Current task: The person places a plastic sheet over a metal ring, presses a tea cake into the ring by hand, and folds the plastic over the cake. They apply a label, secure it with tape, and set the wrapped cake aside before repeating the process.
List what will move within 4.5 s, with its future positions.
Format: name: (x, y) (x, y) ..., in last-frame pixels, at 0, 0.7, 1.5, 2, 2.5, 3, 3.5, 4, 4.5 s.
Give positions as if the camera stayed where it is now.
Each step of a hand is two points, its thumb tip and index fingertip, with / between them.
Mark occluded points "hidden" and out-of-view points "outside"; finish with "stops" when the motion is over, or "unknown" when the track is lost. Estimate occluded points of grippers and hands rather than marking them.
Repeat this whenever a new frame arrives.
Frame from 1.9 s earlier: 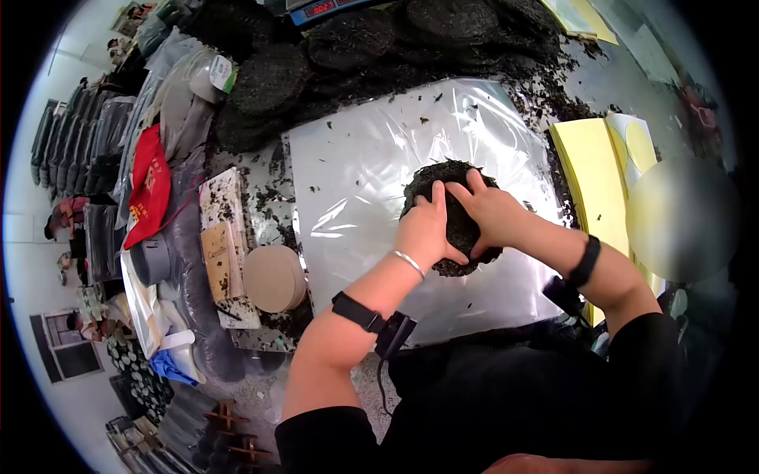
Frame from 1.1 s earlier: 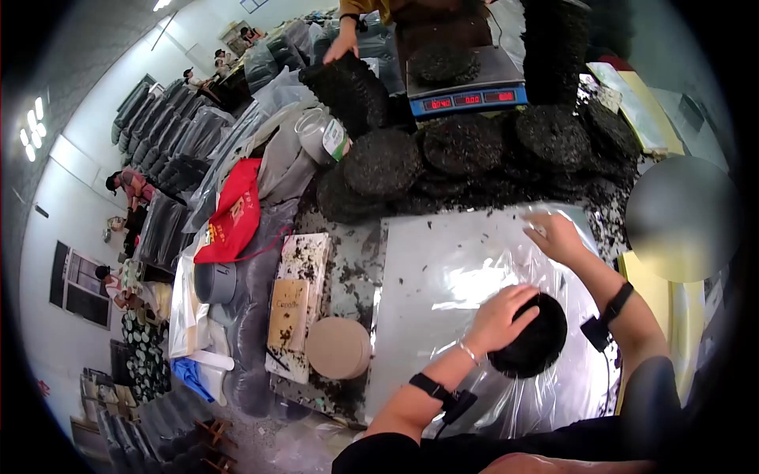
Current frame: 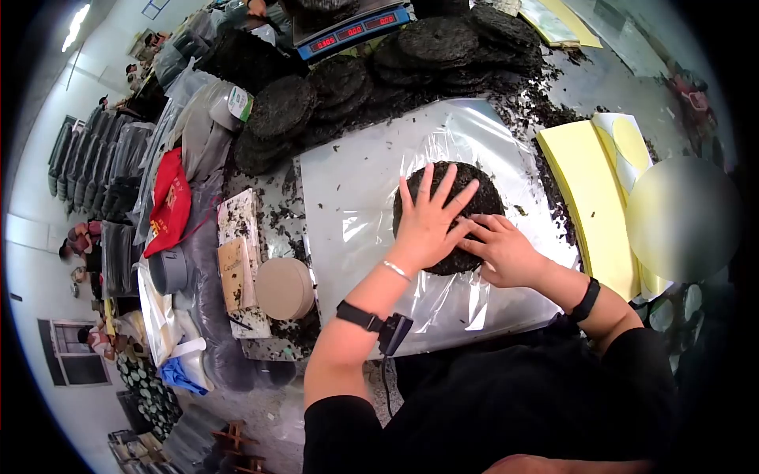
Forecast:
clear plastic sheet: (445, 225) (445, 225) (449, 231) (431, 215) (441, 210) (449, 224) (440, 219) (435, 216) (442, 219)
label backing sheet: hidden hidden hidden hidden hidden hidden hidden (649, 207) (628, 201)
left hand: (468, 220)/(474, 184) (461, 239)/(462, 206) (472, 240)/(468, 210) (454, 266)/(395, 248) (407, 229)/(367, 195) (434, 220)/(440, 212) (453, 226)/(457, 191) (456, 228)/(466, 198) (461, 227)/(468, 198)
right hand: (485, 262)/(457, 240) (457, 224)/(453, 210) (571, 290)/(550, 306) (465, 222)/(460, 185) (449, 224)/(443, 192) (443, 224)/(450, 189) (515, 241)/(510, 212) (631, 294)/(633, 286) (685, 287)/(682, 285)

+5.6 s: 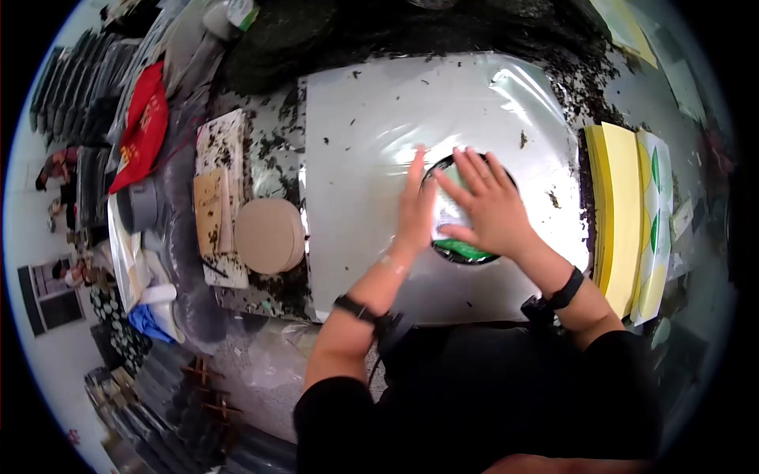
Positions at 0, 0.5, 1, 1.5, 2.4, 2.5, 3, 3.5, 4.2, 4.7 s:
metal ring mold: (468, 209) (536, 282) (574, 365) (636, 284) (460, 189) (456, 209) stops
clear plastic sheet: (468, 209) (516, 215) hidden hidden hidden hidden hidden hidden hidden hidden
dark round tea cake: (468, 209) (516, 218) hidden hidden hidden hidden hidden hidden hidden hidden
dark round tea cake: hidden hidden hidden outside outside outside outside outside (456, 206) (459, 207)
round green and white label: (467, 211) (525, 210) hidden hidden hidden hidden hidden hidden hidden hidden
brown cardboard disc: (268, 235) (268, 235) (268, 235) (268, 235) (268, 235) (268, 235) (268, 232) (464, 208) hidden hidden
left hand: (410, 174)/(417, 150) (594, 334)/(610, 312) (632, 404)/(657, 365) (519, 240)/(516, 254) (461, 223)/(420, 171) (400, 235)/(347, 195) (273, 259)/(252, 248) (470, 263)/(477, 242) (446, 251)/(434, 170) (449, 180)/(447, 139)
right hand: (442, 224)/(441, 170) (486, 242)/(488, 206) (556, 362)/(535, 361) (592, 323)/(595, 305) (498, 224)/(505, 173) (542, 208)/(547, 164) (415, 7)/outside (471, 18)/outside (463, 250)/(448, 178) (448, 151)/(453, 145)

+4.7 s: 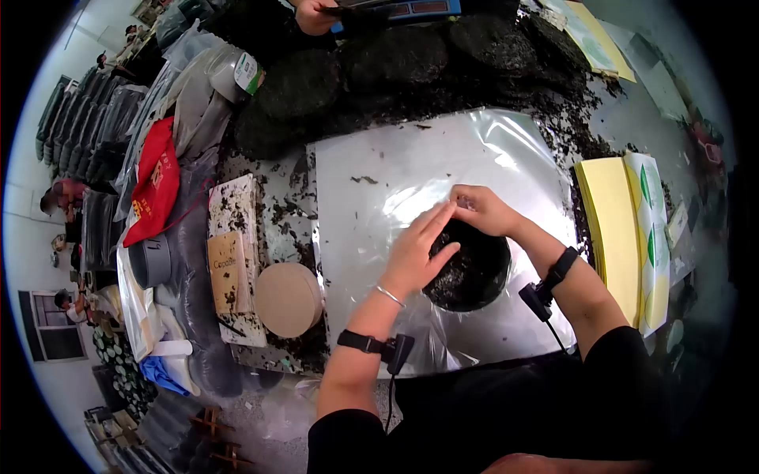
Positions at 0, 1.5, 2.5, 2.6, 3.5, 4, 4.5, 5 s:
dark round tea cake: (397, 57) (392, 45) (469, 276) (466, 269) (461, 259) (463, 259) (459, 252) (460, 252)
dark tea scrap: hidden hidden (384, 166) (384, 166) (384, 166) (384, 166) (384, 166) (551, 164)
left hand: (455, 241)/(451, 205) (451, 240)/(450, 210) (488, 269)/(502, 236) (482, 264)/(498, 233) (496, 275)/(486, 233) (499, 381)/(492, 343) (467, 259)/(456, 249) (493, 238)/(462, 251)
right hand: (451, 212)/(455, 206) (407, 74)/(382, 51) (484, 320)/(482, 299) (485, 295)/(484, 277) (521, 312)/(534, 300) (494, 295)/(531, 227) (467, 173)/(470, 145) (542, 165)/(543, 145)

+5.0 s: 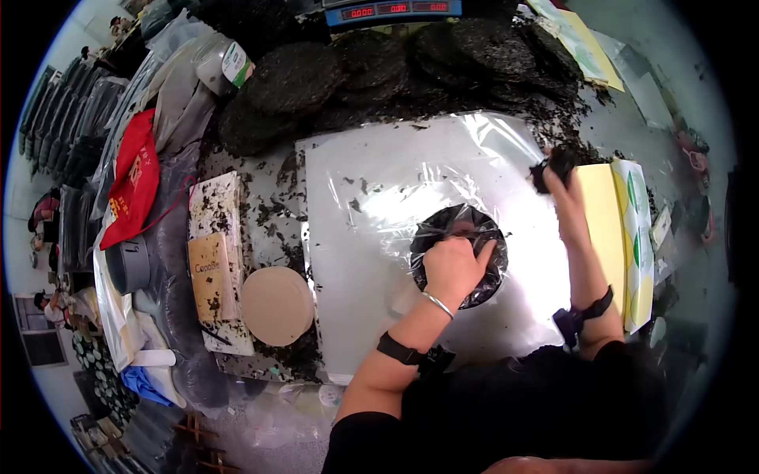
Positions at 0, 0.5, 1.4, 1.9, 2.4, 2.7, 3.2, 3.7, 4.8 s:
metal ring mold: (459, 256) (459, 256) (459, 256) (459, 256) (459, 256) (459, 256) (459, 256) (459, 256) (575, 389)
clear plastic sheet: (453, 246) (457, 255) (466, 252) (490, 270) (553, 289) (568, 284) (484, 258) (464, 266) hidden
dark round tea cake: (459, 256) (476, 268) (471, 253) (506, 282) (578, 296) (591, 287) (489, 265) (465, 266) hidden
round green and white label: hidden hidden hidden hidden (645, 248) (662, 250) (482, 271) (462, 268) hidden
left hand: (493, 241)/(460, 254) (428, 280)/(389, 249) (460, 269)/(461, 232) (466, 277)/(472, 245) (472, 277)/(483, 242) (470, 277)/(486, 244) (475, 289)/(475, 258) (434, 336)/(441, 302) (616, 400)/(625, 379)
right hand: (543, 171)/(543, 151) (459, 278)/(444, 253) (464, 264)/(463, 251) (469, 280)/(466, 250) (633, 261)/(642, 250) (680, 267)/(677, 269) (483, 317)/(484, 270) (442, 283)/(430, 242) (558, 375)/(541, 367)

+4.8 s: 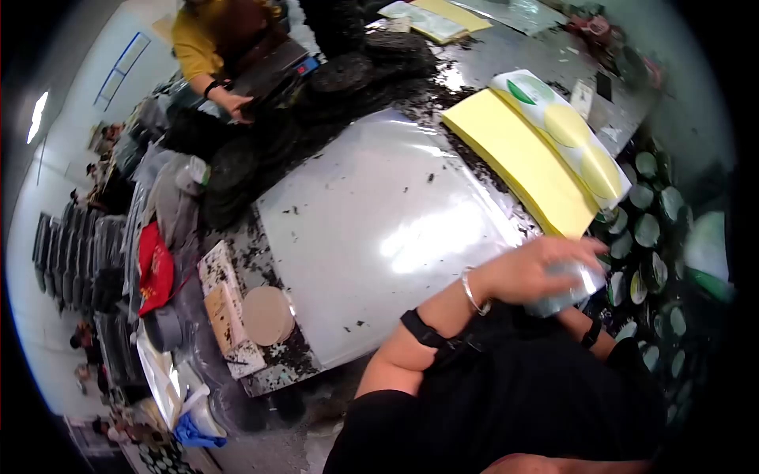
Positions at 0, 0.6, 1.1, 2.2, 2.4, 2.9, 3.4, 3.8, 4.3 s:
metal ring mold: (565, 288) (399, 223) (353, 195) (353, 195) (353, 195) (353, 195) (337, 181) (347, 189) hidden
clear plastic sheet: hidden (396, 197) (374, 217) stops
dark round tea cake: hidden hidden hidden (301, 140) (343, 185) (361, 199) (347, 187) (347, 187) hidden
dark round tea cake: hidden hidden hidden (283, 115) (283, 115) (283, 115) (283, 115) (277, 118) (348, 188)
brown cardboard disc: (267, 315) (267, 315) (267, 315) (353, 196) hidden hidden hidden hidden hidden
left hand: (564, 251)/(563, 226) (342, 186)/(348, 192) (347, 248)/(322, 235) (357, 221)/(339, 203) (361, 208)/(324, 179) (365, 205)/(352, 193) (346, 181)/(324, 157) (314, 177)/(323, 170) (365, 184)/(358, 157)
right hand: (522, 280)/(504, 282) (411, 256)/(408, 254) (426, 227)/(410, 204) (350, 150)/(315, 147) (384, 211)/(353, 194) (384, 210)/(363, 190) (331, 145)/(322, 126) (308, 121)/(281, 116) (380, 224)/(355, 202)

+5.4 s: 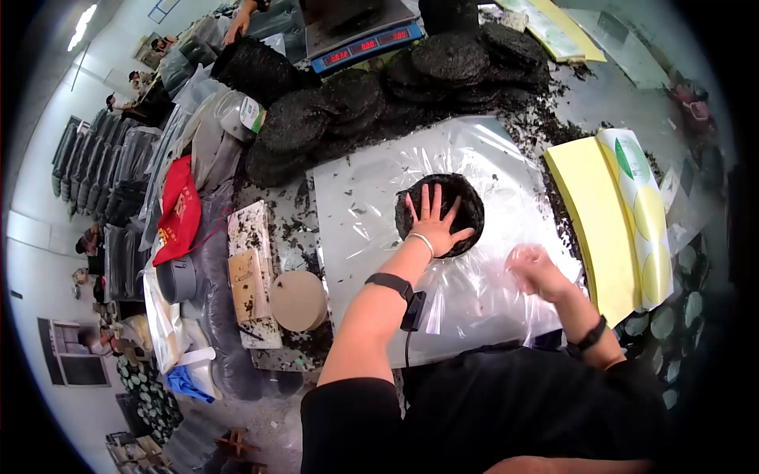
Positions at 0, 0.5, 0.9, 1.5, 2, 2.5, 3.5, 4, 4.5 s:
metal ring mold: (442, 218) (442, 218) (442, 218) (442, 218) (442, 218) (442, 218) (427, 239) (550, 331) (597, 371)
clear plastic sheet: (442, 231) (434, 223) (431, 196) (438, 218) (436, 222) (440, 220) (430, 240) (468, 242) hidden
dark round tea cake: (440, 216) (434, 213) (439, 213) (436, 212) (443, 218) (443, 215) (423, 238) (468, 245) hidden
round green and white label: (630, 158) (630, 158) (630, 158) (630, 158) (630, 158) (683, 178) (427, 238) (469, 241) hidden
left hand: (472, 234)/(458, 198) (453, 290)/(405, 272) (443, 233)/(436, 225) (436, 217)/(443, 206) (444, 225)/(445, 191) (450, 220)/(445, 193) (388, 217)/(389, 202) (449, 248)/(408, 241) (558, 311)/(548, 296)
right hand: (518, 259)/(518, 274) (457, 221)/(471, 170) (442, 214)/(433, 190) (442, 219)/(441, 192) (600, 158)/(611, 142) (696, 186)/(694, 184) (410, 277)/(393, 252) (529, 321)/(503, 318) (567, 388)/(570, 357)

